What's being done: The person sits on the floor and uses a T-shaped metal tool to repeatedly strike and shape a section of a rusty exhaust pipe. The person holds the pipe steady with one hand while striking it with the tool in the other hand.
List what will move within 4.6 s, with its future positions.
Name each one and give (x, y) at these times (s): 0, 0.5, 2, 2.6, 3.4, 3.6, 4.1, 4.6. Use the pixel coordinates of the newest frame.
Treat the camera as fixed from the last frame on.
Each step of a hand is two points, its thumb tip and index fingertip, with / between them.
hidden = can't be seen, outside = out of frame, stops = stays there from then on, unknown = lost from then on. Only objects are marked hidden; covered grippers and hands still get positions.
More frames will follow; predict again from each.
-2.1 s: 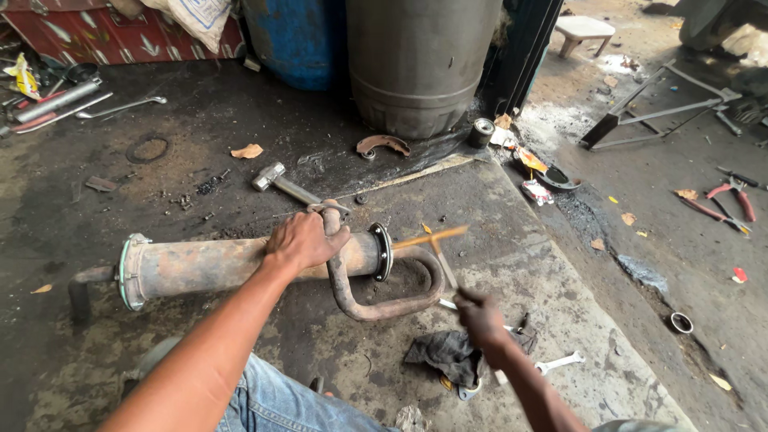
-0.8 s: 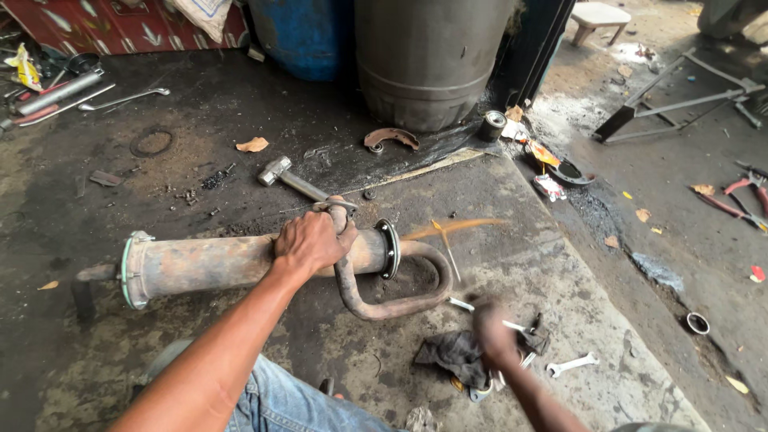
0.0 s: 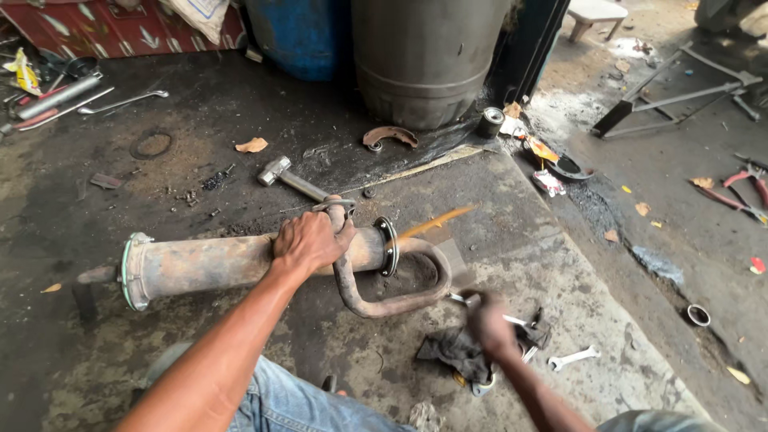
T-shaped metal wrench with orange crossbar: (450, 252) (521, 249) (459, 253) (554, 239) (462, 248) (498, 234) (435, 189) (295, 159)
rusty exhaust muffler with curved pipes: (262, 258) (264, 258) (258, 292) (255, 291) (256, 291) (257, 292) (256, 287) (252, 285)
left hand: (352, 225)/(324, 242) (349, 229)/(323, 248) (349, 273)/(328, 266) (345, 275)/(322, 269) (348, 278)/(322, 262) (348, 278)/(323, 265) (353, 263)/(314, 233) (354, 262)/(324, 271)
right hand: (481, 294)/(478, 281) (485, 298)/(488, 282) (498, 282)/(490, 297) (529, 265)/(516, 276) (491, 287)/(490, 304) (473, 298)/(469, 306) (479, 226)/(473, 215) (401, 167)/(353, 156)

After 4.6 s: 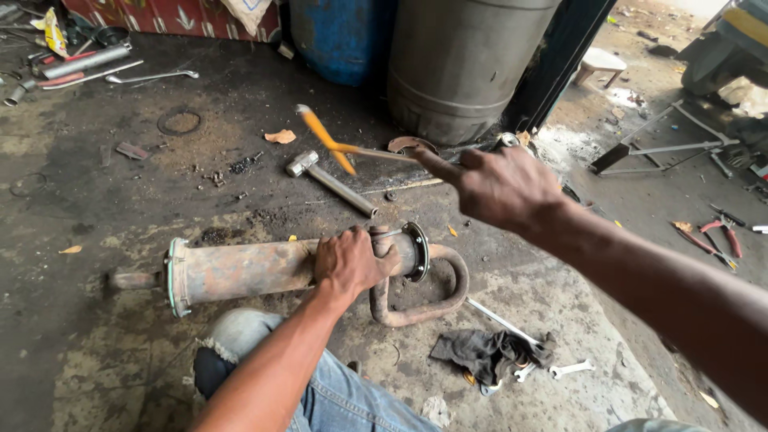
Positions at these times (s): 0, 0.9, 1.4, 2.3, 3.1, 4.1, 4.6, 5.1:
T-shaped metal wrench with orange crossbar: (374, 154) (395, 216) (369, 190) (363, 190) (408, 204) (526, 247) (539, 248) (549, 250)
rusty exhaust muffler with curved pipes: (300, 265) (301, 265) (304, 264) (304, 274) (313, 267) (339, 308) (336, 270) (339, 266)
left hand: (396, 255)/(366, 260) (396, 252)/(371, 256) (398, 252)/(373, 264) (401, 257)/(372, 270) (407, 265)/(373, 268) (354, 329)/(365, 264) (358, 298)/(361, 240) (354, 286)/(368, 227)
right hand: (469, 173)/(424, 158) (451, 204)/(417, 195) (448, 208)/(415, 198) (459, 212)/(422, 200) (484, 211)/(449, 199) (542, 288)/(543, 275) (549, 284)/(548, 276) (554, 286)/(533, 281)

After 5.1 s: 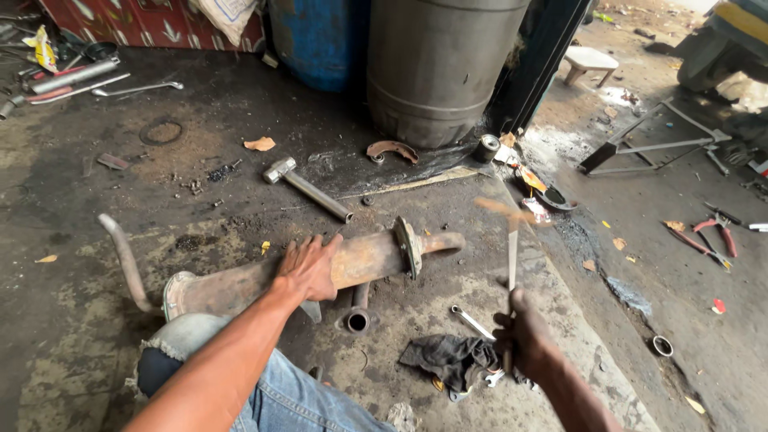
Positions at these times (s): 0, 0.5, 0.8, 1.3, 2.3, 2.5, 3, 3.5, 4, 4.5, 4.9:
T-shaped metal wrench with orange crossbar: (512, 252) (524, 244) (518, 243) (575, 253) (600, 258) (499, 260) (563, 245) (480, 261) (581, 251) (449, 196) (338, 214)
rusty exhaust muffler with curved pipes: (302, 272) (304, 270) (303, 272) (302, 270) (299, 272) (300, 275) (302, 272) (300, 273) (299, 269) (297, 266) (287, 267)
left hand: (317, 292)/(333, 233) (322, 291)/(332, 234) (319, 292)/(331, 239) (313, 292)/(329, 232) (310, 292)/(326, 233) (310, 294)/(327, 232) (313, 292)/(329, 230) (310, 294)/(328, 231) (307, 289)/(326, 231) (321, 287)/(312, 230) (315, 288)/(301, 231)
right hand: (516, 288)/(498, 284) (515, 296)/(507, 286) (528, 295)/(515, 283) (520, 297)/(506, 300) (542, 288)/(522, 305) (516, 297)/(507, 322) (503, 292)/(495, 309) (508, 295)/(497, 310) (499, 294)/(494, 319) (495, 229)/(493, 227) (384, 225)/(357, 201)

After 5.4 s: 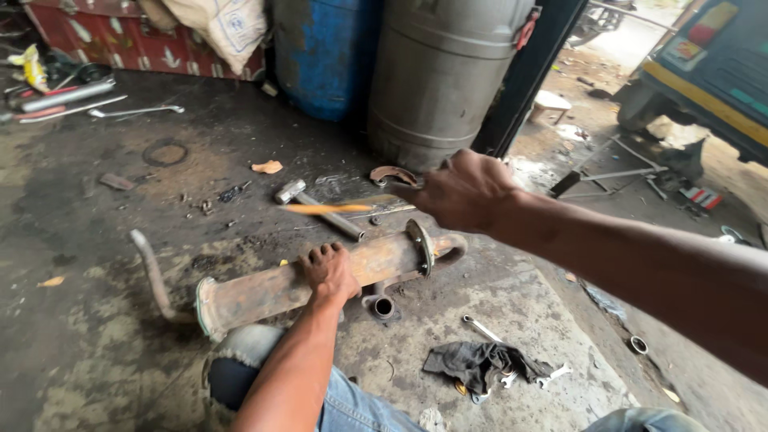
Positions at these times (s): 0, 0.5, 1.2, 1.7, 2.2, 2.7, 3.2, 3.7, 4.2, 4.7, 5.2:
T-shaped metal wrench with orange crossbar: (362, 199) (404, 222) (407, 215) (351, 210) (384, 203) (424, 224) (439, 239) (523, 232) (508, 253) (541, 219) (548, 225)
rusty exhaust muffler with curved pipes: (322, 276) (319, 276) (324, 276) (326, 273) (331, 270) (333, 271) (341, 277) (343, 281) (335, 274) stops
left hand: (350, 295)/(331, 244) (350, 294)/(332, 242) (351, 288)/(336, 240) (345, 285)/(336, 236) (351, 287)/(343, 242) (354, 291)/(345, 243) (360, 299)/(353, 245) (358, 306)/(361, 252) (349, 288)/(355, 241) stops
right hand: (425, 207)/(398, 194) (434, 229)/(410, 210) (443, 220)/(420, 203) (446, 242)/(402, 205) (450, 232)/(415, 200) (473, 230)/(439, 211) (505, 250)/(472, 233) (536, 271)/(525, 269) (525, 291)/(513, 277) (545, 265)/(534, 275) (541, 271)/(530, 278)

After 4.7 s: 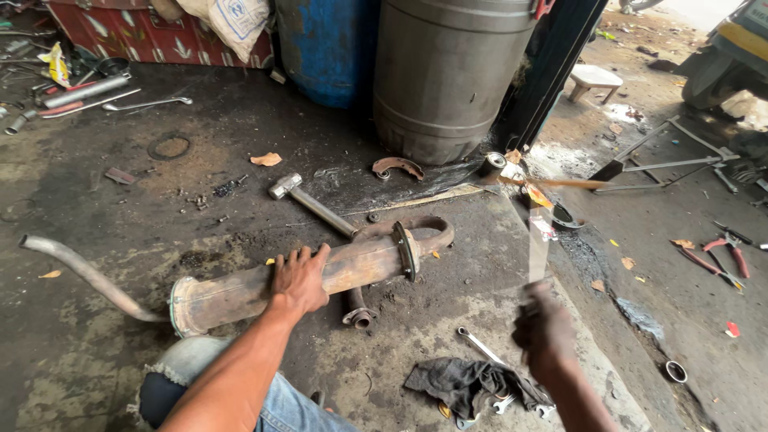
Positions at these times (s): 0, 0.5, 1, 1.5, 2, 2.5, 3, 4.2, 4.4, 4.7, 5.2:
T-shaped metal wrench with orange crossbar: (539, 234) (550, 241) (605, 270) (471, 261) (502, 254) (598, 254) (464, 270) (492, 249) (557, 254) (588, 253) (464, 259)
right hand: (539, 291)/(524, 301) (536, 296)/(522, 303) (538, 305)/(523, 307) (500, 311)/(490, 319) (513, 309)/(503, 321) (545, 294)/(529, 303) (505, 311)/(499, 325) (518, 292)/(504, 311) (519, 293)/(508, 314) (546, 293)/(530, 305) (492, 298)/(488, 328)

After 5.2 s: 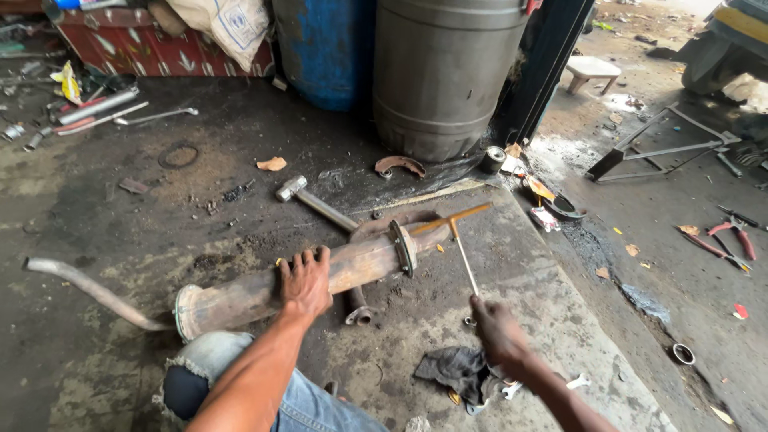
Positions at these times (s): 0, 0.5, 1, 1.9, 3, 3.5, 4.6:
T-shaped metal wrench with orange crossbar: (463, 254) (354, 241) (334, 240) (363, 254) (366, 248) (290, 268) (543, 260)
left hand: (320, 297)/(322, 252) (316, 288)/(316, 251) (316, 290)/(315, 254) (319, 278)/(319, 251) (323, 277)/(322, 244) (324, 278)/(323, 247) (342, 306)/(336, 254)
right hand: (492, 291)/(490, 319) (426, 264)/(408, 242) (420, 297)/(395, 263) (412, 291)/(394, 257) (420, 282)/(398, 253) (402, 298)/(364, 274) (550, 311)/(532, 310)

